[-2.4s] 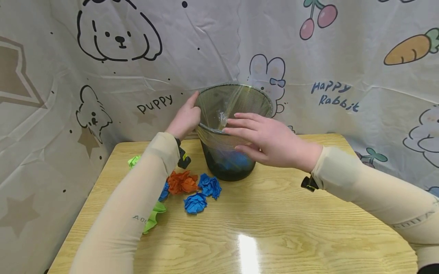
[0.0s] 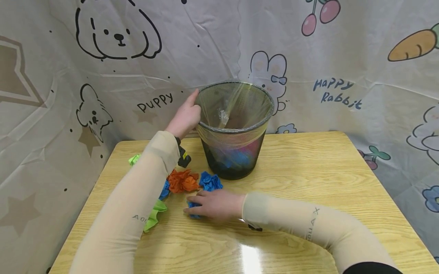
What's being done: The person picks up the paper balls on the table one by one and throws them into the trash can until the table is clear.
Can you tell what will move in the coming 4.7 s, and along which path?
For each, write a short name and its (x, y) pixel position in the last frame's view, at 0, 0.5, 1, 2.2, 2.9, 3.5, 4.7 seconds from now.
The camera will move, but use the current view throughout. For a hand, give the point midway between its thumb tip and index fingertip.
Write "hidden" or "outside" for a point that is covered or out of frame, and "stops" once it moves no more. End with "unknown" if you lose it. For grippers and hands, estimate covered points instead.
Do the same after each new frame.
blue crumpled paper ball: (195, 208) (198, 212) hidden (221, 190) (235, 158) (248, 112) (244, 94)
right hand: (190, 209) (193, 214) (199, 216) (217, 193) (231, 156) (241, 115) (234, 95)

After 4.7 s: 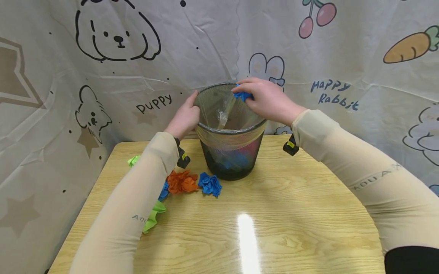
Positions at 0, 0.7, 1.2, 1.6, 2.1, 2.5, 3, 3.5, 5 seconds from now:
right hand: (233, 97) (230, 103) (225, 103) (224, 106) (223, 117) (223, 140) (223, 182) (216, 200) (199, 193)

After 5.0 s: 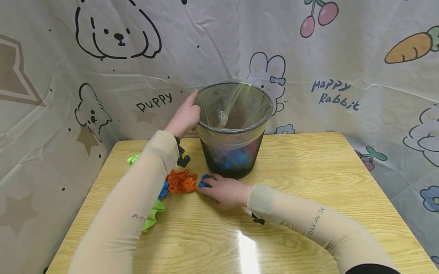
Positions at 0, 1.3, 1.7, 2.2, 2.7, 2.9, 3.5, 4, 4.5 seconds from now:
blue crumpled paper ball: (206, 183) (217, 200) (221, 198) (224, 184) (229, 160) (234, 144) (251, 99) (249, 89) (245, 94)
right hand: (199, 192) (211, 197) (216, 196) (220, 185) (230, 159) (235, 145) (246, 104) (244, 94) (239, 96)

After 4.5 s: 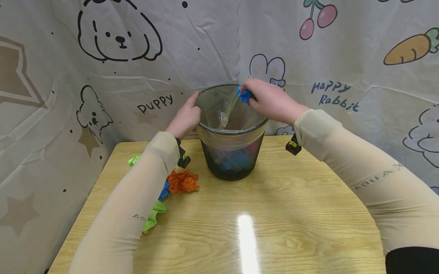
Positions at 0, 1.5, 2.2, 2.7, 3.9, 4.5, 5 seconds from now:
blue crumpled paper ball: (246, 95) (236, 131) stops
left hand: (193, 99) (194, 99) (193, 99) (195, 100) (204, 97) (196, 97) (181, 109)
right hand: (240, 97) (240, 95) (260, 89) (255, 90) (262, 95) stops

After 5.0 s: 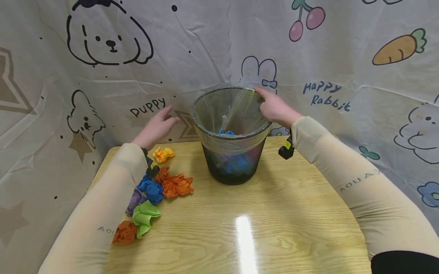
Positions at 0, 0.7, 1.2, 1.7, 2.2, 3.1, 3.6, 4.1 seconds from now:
yellow crumpled paper ball: (163, 155) (163, 155) (163, 155) (170, 154) (171, 156) (169, 159) (165, 140) (170, 109)
left hand: (173, 111) (163, 139) (166, 147) (168, 153) (168, 156) (166, 158) (164, 139) (172, 109)

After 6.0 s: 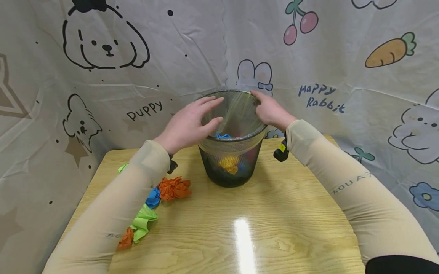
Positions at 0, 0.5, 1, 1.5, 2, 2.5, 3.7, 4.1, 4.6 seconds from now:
orange crumpled paper ball: (175, 190) (175, 190) (175, 190) (175, 190) (175, 190) (183, 190) (188, 185) (182, 186) (171, 171)
left hand: (218, 110) (187, 102) (174, 125) (183, 163) (187, 181) (184, 186) (191, 182) (188, 179) (178, 165)

